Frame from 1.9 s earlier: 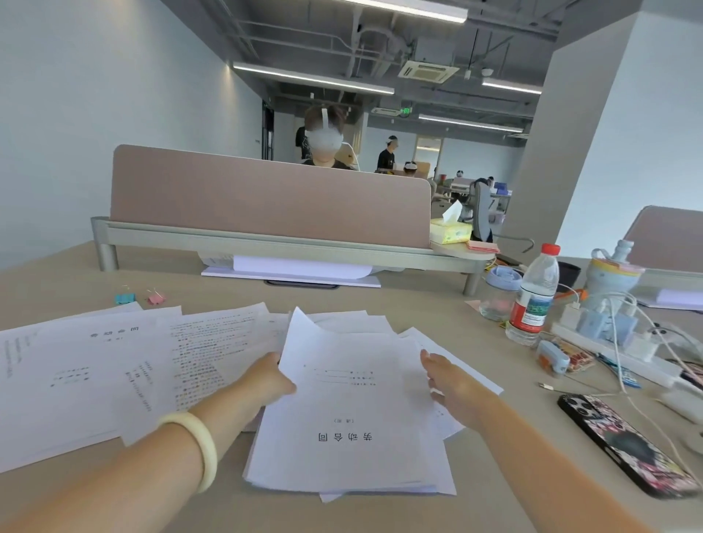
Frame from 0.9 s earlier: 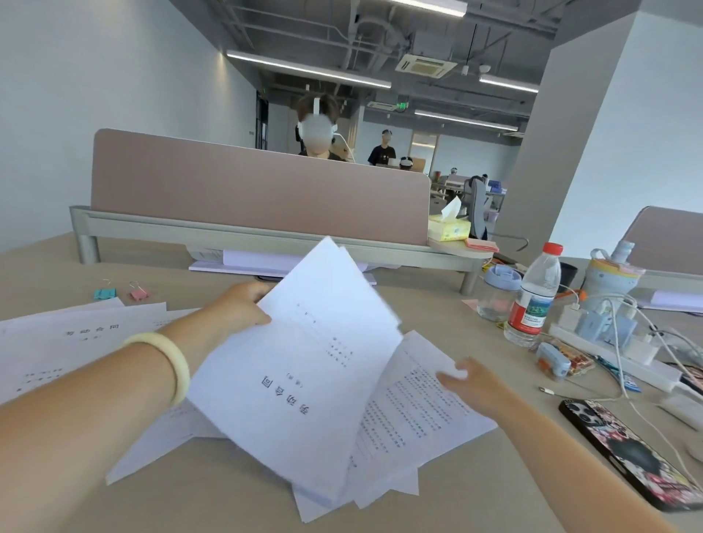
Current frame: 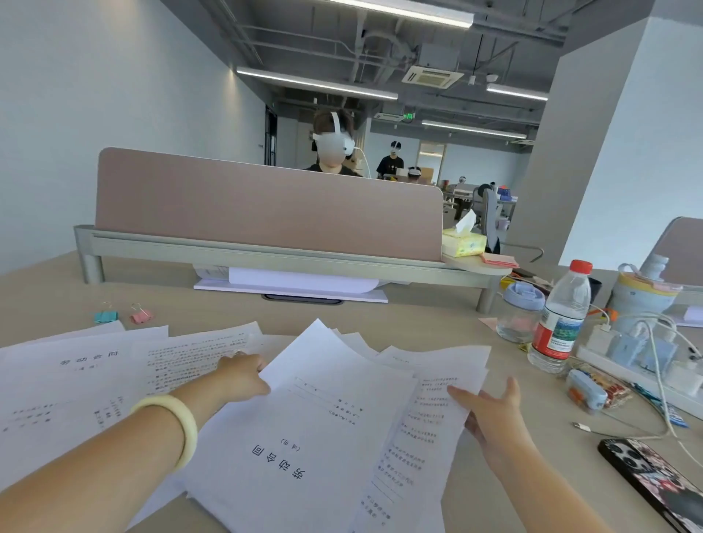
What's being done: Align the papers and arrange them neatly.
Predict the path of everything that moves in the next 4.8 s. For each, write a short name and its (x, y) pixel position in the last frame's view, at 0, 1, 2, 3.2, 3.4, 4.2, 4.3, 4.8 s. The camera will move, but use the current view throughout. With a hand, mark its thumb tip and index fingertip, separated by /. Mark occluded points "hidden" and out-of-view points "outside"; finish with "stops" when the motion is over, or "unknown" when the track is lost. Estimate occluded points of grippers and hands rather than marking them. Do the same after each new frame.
stack of printed white papers: (308, 429) (296, 344) (383, 399) (426, 393) (429, 361) (370, 455) (368, 454) (355, 436)
small bunch of printed forms: hidden hidden hidden (307, 357) (300, 309) (178, 229) (226, 211) hidden
left hand: (267, 386)/(261, 378) (232, 314)/(232, 310) (327, 358)/(320, 326) (280, 390)/(270, 379) (286, 368)/(258, 356) (126, 186)/(116, 162) (149, 155)/(153, 135) (321, 346)/(286, 322)
right hand: (445, 392)/(499, 372) (434, 377)/(416, 389) (434, 371)/(418, 341) (468, 359)/(469, 353) (481, 335)/(473, 318) (413, 426)/(397, 398) (414, 426)/(396, 398) (411, 389)/(394, 394)

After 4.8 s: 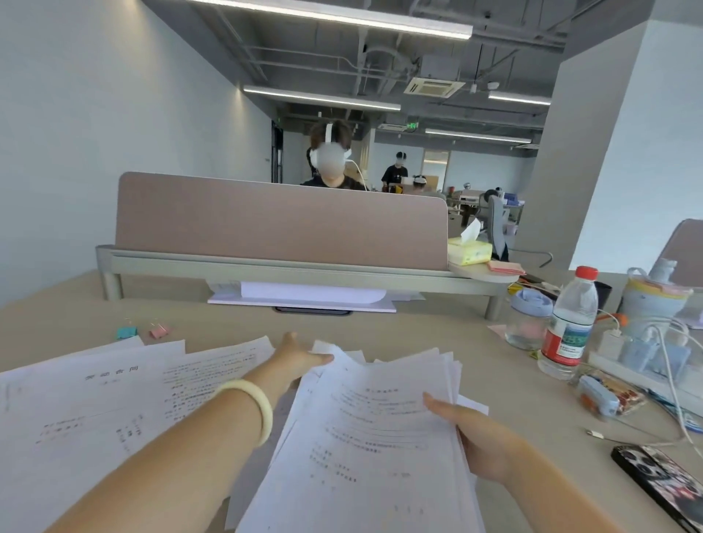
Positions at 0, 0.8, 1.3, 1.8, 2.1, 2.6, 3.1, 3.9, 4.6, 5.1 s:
stack of printed white papers: (368, 445) (377, 310) (356, 330) (360, 331) (351, 334) (353, 344) (344, 347) (359, 300) (331, 436) (395, 456)
left hand: (333, 357)/(298, 334) (312, 318)/(310, 298) (320, 296)/(306, 279) (321, 353)/(314, 331) (312, 336)/(307, 314) (315, 341)/(306, 321) (312, 338)/(311, 325) (314, 308)/(309, 290) (284, 392)/(296, 377) (342, 404)/(343, 390)
right hand: (421, 398)/(405, 403) (425, 304)/(410, 284) (397, 281)/(402, 270) (389, 340)/(393, 343) (396, 324)/(401, 313) (404, 270)/(460, 230) (266, 280)/(264, 195) (410, 313)/(417, 293) (389, 411)/(387, 397) (461, 450)/(461, 439)

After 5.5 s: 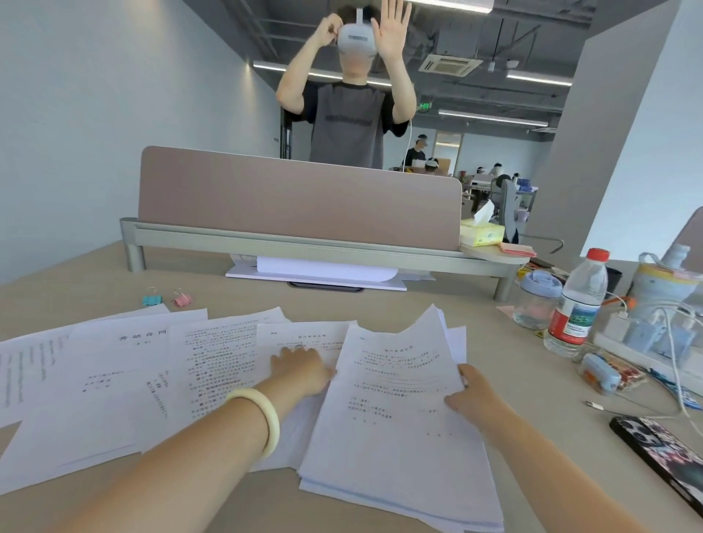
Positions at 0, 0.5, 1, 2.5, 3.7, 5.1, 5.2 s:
stack of printed white papers: (398, 415) (389, 407) (385, 409) (410, 422) (369, 313) (370, 304) (364, 291)
white sheet with dense text: (220, 368) (245, 351) (254, 352) stops
left hand: (335, 368)/(312, 360) (311, 360)/(289, 341) (314, 351)/(298, 350) (336, 377)/(340, 382) (323, 277)/(319, 260) (308, 320)/(313, 306) (295, 301)/(301, 288)
right hand: (452, 402)/(442, 379) (431, 387)/(438, 366) (436, 379)/(450, 378) (442, 404)/(430, 392) (424, 276)/(419, 265) (419, 313)/(420, 305) (415, 295)/(412, 287)

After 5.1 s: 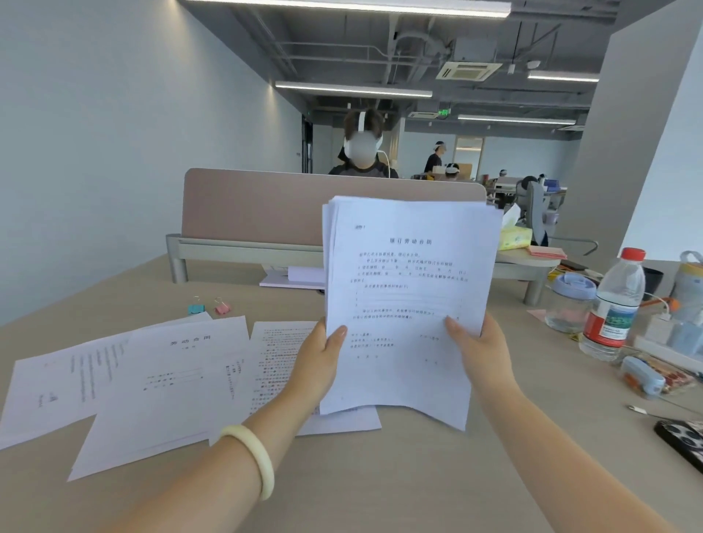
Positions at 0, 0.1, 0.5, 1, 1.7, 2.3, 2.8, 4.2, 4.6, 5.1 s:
stack of printed white papers: (401, 308) (395, 295) (312, 368) (307, 378) (293, 381) (350, 400) (291, 376) (186, 397) (114, 383) (193, 397)
white sheet with sparse text: (82, 377) (82, 377) (82, 377) (82, 377) (82, 377) (82, 377) (82, 377) (82, 377) (78, 389) (72, 408)
left hand: (344, 323)/(347, 310) (331, 305)/(335, 294) (258, 350)/(260, 357) (264, 367)/(261, 359) (253, 360)/(262, 345) (309, 371)/(302, 367) (249, 359)/(251, 341) (134, 379)/(124, 348) (87, 347)/(101, 337) (147, 380)/(138, 377)
right hand: (449, 315)/(450, 307) (444, 298)/(441, 290) (353, 339)/(351, 336) (342, 354)/(346, 349) (418, 358)/(412, 332) (397, 367)/(397, 369) (339, 357)/(344, 357) (232, 359)/(247, 345) (205, 365)/(223, 352) (257, 354)/(275, 362)

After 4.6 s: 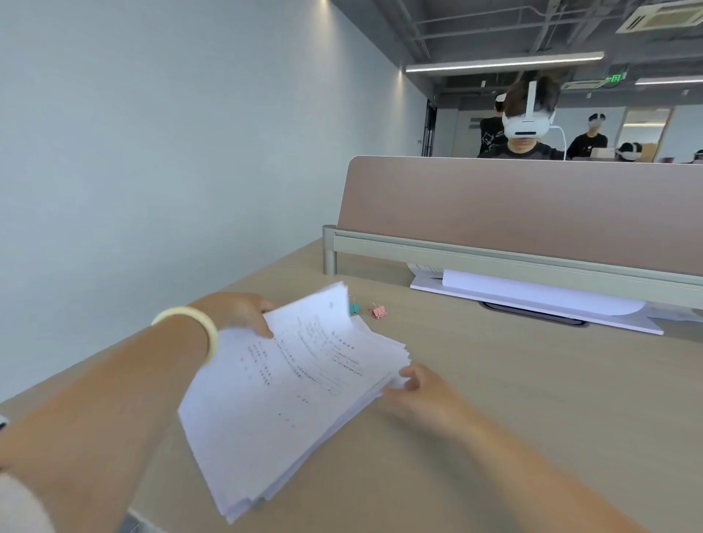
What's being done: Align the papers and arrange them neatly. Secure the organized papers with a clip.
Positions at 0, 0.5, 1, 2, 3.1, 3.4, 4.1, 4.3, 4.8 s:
stack of printed white papers: (291, 385) (365, 419) (508, 512) (505, 530) (586, 341) (599, 341) (579, 339) (598, 304) (598, 349)
white sheet with sparse text: (253, 379) (256, 403) (360, 464) hidden hidden hidden hidden hidden hidden
left hand: (269, 341)/(278, 330) (322, 389)/(312, 382) (411, 420)/(395, 398) (438, 457)/(435, 441) (541, 353)/(527, 329) (559, 291)/(523, 256) (533, 330)/(516, 307) (543, 283)/(518, 254) (522, 295)/(509, 273)
right hand: (382, 386)/(394, 370) (437, 383)/(452, 394) (547, 454)/(596, 442) (551, 475)/(544, 459) (660, 377)/(646, 352) (683, 335)/(686, 300) (645, 373)/(639, 347) (671, 337)/(669, 309) outside

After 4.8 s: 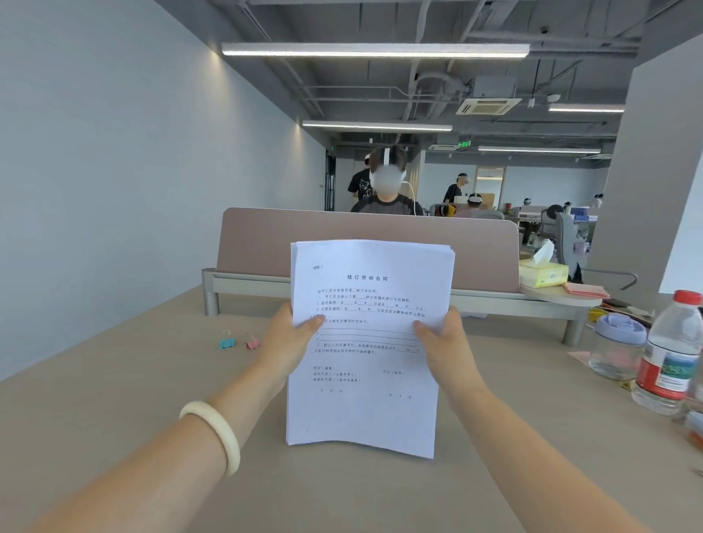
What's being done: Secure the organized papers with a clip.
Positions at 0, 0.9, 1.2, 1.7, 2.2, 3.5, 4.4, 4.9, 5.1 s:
stack of printed white papers: (367, 343) (369, 335) (369, 318) (371, 340) (385, 405) (380, 373) (376, 357) (374, 349) (371, 340)
left hand: (321, 313)/(318, 298) (325, 356)/(316, 346) (320, 337)/(314, 325) (318, 362)/(310, 352) (324, 367)/(329, 353) (313, 394)/(315, 377) (338, 336)/(336, 325) (334, 337)/(333, 326) (330, 332)/(330, 322)
right hand: (420, 318)/(425, 311) (403, 353)/(410, 340) (415, 340)/(415, 323) (422, 356)/(415, 344) (426, 369)/(414, 356) (448, 384)/(446, 377) (436, 307)/(429, 300) (419, 332)/(416, 317) (420, 326)/(419, 308)

